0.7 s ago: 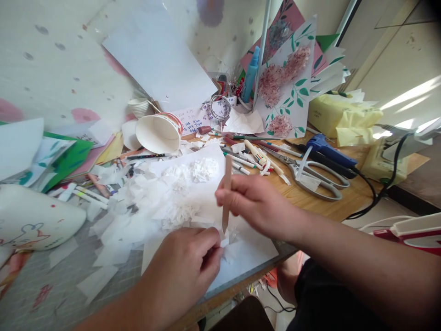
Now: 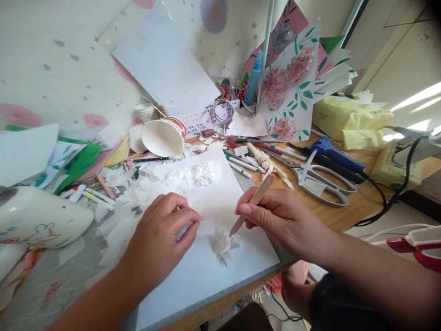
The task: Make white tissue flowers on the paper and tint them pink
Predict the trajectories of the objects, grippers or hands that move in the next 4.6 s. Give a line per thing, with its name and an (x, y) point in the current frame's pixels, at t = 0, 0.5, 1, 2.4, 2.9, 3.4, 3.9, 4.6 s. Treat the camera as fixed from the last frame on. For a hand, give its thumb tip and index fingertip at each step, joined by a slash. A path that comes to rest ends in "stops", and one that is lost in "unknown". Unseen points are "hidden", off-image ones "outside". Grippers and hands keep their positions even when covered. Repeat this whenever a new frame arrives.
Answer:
pointed wooden craft stick: (252, 204) (254, 207) (249, 221) (246, 209) (267, 203) (235, 223) (256, 189) (228, 204)
small white tissue piece: (205, 227) (215, 227) (220, 229) (229, 220) (242, 224) (223, 235) (227, 234) (226, 246)
left hand: (193, 218)/(197, 225) (203, 223)/(205, 230) (205, 222)/(209, 227) (214, 214)/(219, 223) (218, 244)/(219, 255) (213, 251)/(216, 265) (214, 248)/(218, 261) (216, 247)/(217, 251)
right hand: (239, 208)/(242, 224) (242, 207)/(244, 224) (233, 225)/(234, 244) (234, 222)/(229, 217) (247, 215)/(250, 215) (233, 235)/(223, 237) (240, 187)/(241, 212) (213, 194)/(220, 218)

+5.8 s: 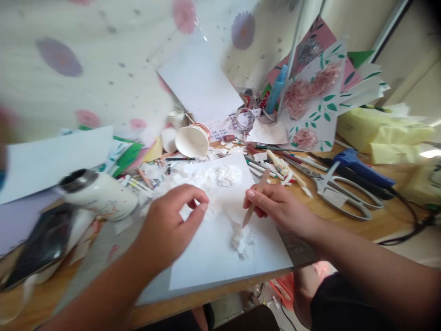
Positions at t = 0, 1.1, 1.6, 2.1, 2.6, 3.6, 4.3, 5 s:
pointed wooden craft stick: (256, 199) (283, 204) (287, 202) (307, 178) (290, 198) (297, 194) (273, 204) (305, 184)
small white tissue piece: hidden (155, 258) (162, 253) (249, 206) (249, 224) (257, 218) (251, 227) hidden
left hand: (201, 202)/(205, 206) (167, 239)/(165, 240) (159, 248)/(156, 257) (244, 198)/(251, 202) (249, 219)/(254, 226) (247, 214)/(253, 217) (248, 228)/(251, 227) (232, 200)/(238, 197)
right hand: (242, 193)/(244, 211) (271, 198)/(281, 224) (273, 200)/(272, 225) (300, 168)/(274, 169) (278, 190)/(281, 216) (282, 189)/(280, 209) (263, 196)/(263, 214) (295, 170)/(287, 189)

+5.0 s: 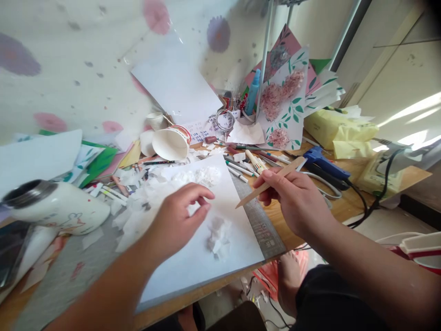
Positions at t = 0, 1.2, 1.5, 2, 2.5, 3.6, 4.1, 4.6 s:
pointed wooden craft stick: (270, 182) (274, 192) (282, 189) (261, 202) (261, 203) (260, 207) (250, 197) (276, 185)
small white tissue piece: hidden (180, 203) (245, 211) (235, 222) (233, 228) hidden hidden hidden
left hand: (206, 202)/(212, 199) (174, 206)/(174, 196) (235, 213)/(245, 213) (228, 224)/(236, 223) (224, 222)/(233, 225) (221, 224)/(221, 229) (164, 207)/(164, 207) (138, 242)/(128, 239)
right hand: (261, 169)/(255, 187) (262, 184)/(263, 210) (267, 181)/(267, 203) (249, 196)/(257, 221) (248, 198)/(252, 221) (249, 195)/(252, 211) (241, 190)/(242, 204) (263, 174)/(258, 189)

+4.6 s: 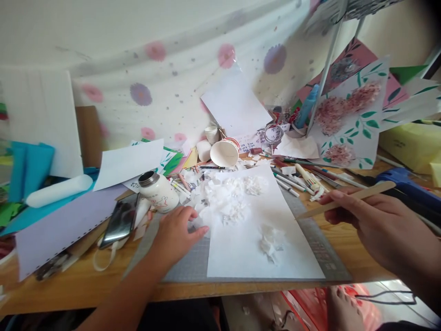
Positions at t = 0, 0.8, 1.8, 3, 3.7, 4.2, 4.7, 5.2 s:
pointed wooden craft stick: (345, 201) (318, 220) (315, 218) (316, 214) (318, 223) (323, 216) (338, 214) (355, 228)
small white tissue piece: hidden hidden (204, 226) (292, 230) (285, 242) hidden hidden hidden
left hand: (203, 226)/(195, 222) (197, 216)/(195, 222) (203, 215)/(204, 213) (282, 230)/(285, 241) (283, 237)/(280, 245) (276, 220)/(280, 221) (199, 209)/(198, 210) (196, 213)/(196, 218)
right hand: (330, 188)/(319, 203) (303, 214)/(310, 237) (304, 207)/(309, 235) (301, 206)/(306, 227) (305, 217)/(312, 242) (311, 205)/(311, 222) (322, 207)/(319, 225) (327, 220)/(326, 245)

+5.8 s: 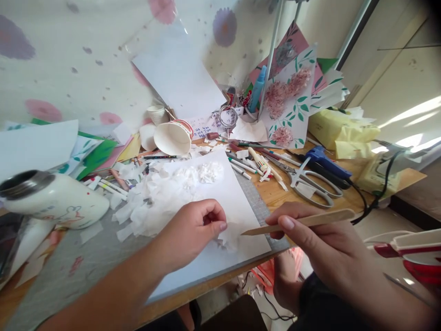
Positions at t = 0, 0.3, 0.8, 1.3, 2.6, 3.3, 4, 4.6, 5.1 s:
pointed wooden craft stick: (298, 223) (277, 234) (268, 265) (293, 254) (288, 269) (304, 257) (279, 276) (280, 267) (293, 266)
small white tissue piece: hidden hidden hidden hidden (197, 233) (235, 238) (234, 238) hidden hidden
left hand: (228, 223)/(225, 229) (226, 231)/(227, 236) (220, 237)/(230, 235) (215, 244)/(226, 252) (195, 227)/(197, 236) (228, 229)/(229, 231) (223, 232)/(229, 242) (175, 193)/(179, 195) (149, 225)/(157, 219)
right hand: (276, 215)/(271, 234) (257, 230)/(252, 244) (247, 256)/(241, 263) (274, 247)/(258, 246) (267, 258)/(255, 264) (281, 251)/(264, 251) (257, 264)/(246, 263) (265, 260)/(253, 265) unknown

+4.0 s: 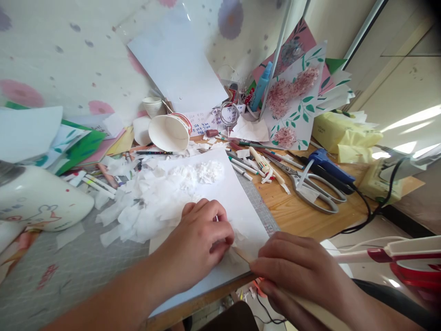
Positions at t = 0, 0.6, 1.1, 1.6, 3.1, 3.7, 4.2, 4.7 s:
pointed wooden craft stick: (289, 294) (294, 286) (309, 286) (323, 285) (284, 257) (290, 251) (293, 260) (311, 253)
small white tissue piece: hidden hidden (141, 230) (145, 255) (221, 240) (221, 231) (240, 237) (245, 234)
left hand: (222, 238)/(229, 249) (170, 194)/(174, 195) (138, 228)/(148, 221) (142, 241)/(138, 252) (222, 232)/(227, 232) (225, 218)/(227, 218) (240, 227)/(239, 228) (242, 226)/(242, 226)
right hand: (263, 278)/(250, 277) (276, 277)/(262, 283) unknown

